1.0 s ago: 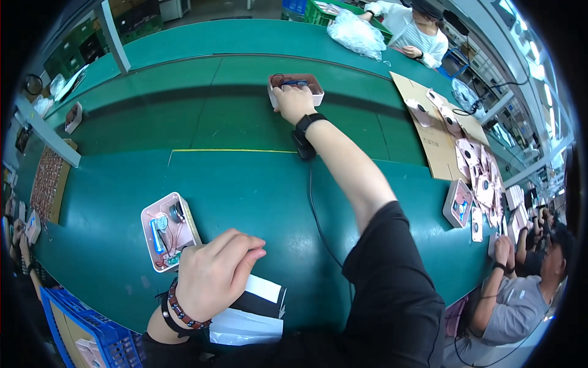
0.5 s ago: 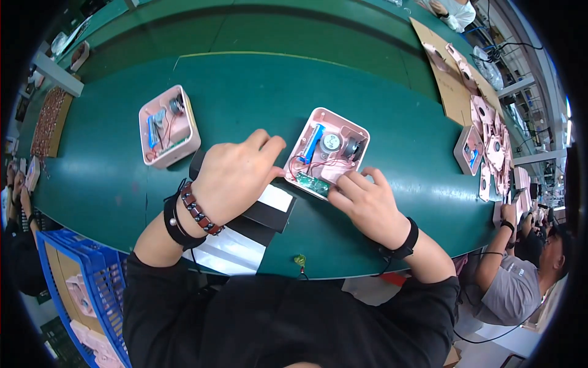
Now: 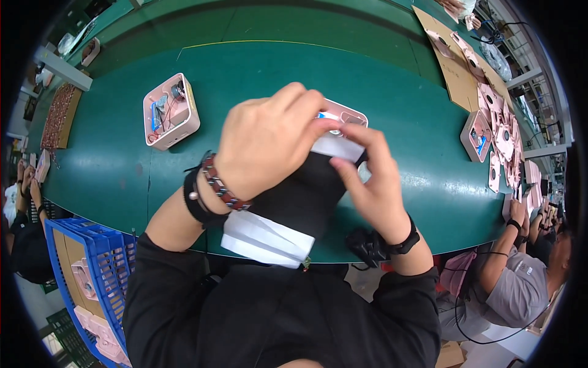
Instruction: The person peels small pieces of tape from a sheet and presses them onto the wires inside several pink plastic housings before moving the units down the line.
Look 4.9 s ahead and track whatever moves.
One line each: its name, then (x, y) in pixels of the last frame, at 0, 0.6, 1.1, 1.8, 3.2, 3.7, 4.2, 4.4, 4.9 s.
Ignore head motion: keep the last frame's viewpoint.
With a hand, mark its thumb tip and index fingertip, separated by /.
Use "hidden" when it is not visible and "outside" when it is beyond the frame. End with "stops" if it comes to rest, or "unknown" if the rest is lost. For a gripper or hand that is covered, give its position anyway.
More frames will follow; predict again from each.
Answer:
pink plastic housing with electronics: (342, 124) (342, 124) (342, 124) (335, 135) stops
black tape sheet with white backing: (294, 195) (313, 211) (321, 201) (300, 222) (293, 212) stops
small black tape strip: hidden hidden (314, 220) (341, 122) (340, 108) (344, 112) (332, 161) stops
left hand: (320, 124)/(315, 115) (311, 179)/(316, 173) (299, 177)/(317, 171) (320, 178)/(324, 158) (320, 158)/(318, 150) (316, 157)/(315, 149) (317, 157)/(316, 152) (318, 156)/(317, 150) (320, 151)/(318, 148)
right hand: (329, 175)/(336, 137) (328, 177)/(337, 171) (325, 216)/(331, 215) (347, 172)/(342, 125) (331, 161)/(340, 111) (337, 160)/(345, 114) (337, 157)/(342, 149) stops

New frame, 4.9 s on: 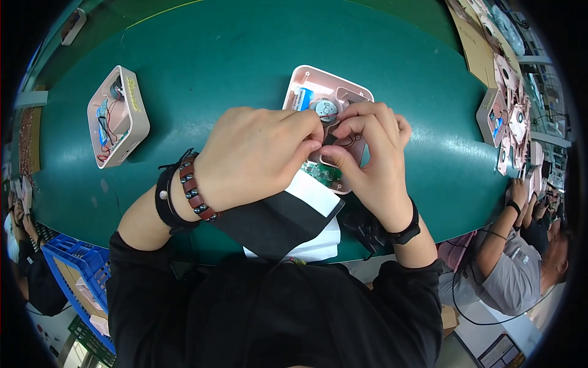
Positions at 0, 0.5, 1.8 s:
left hand: (309, 142)/(306, 138) (310, 134)/(307, 131) (318, 153)/(321, 147)
right hand: (327, 144)/(341, 134) (335, 148)/(343, 156) (340, 149)/(342, 142)

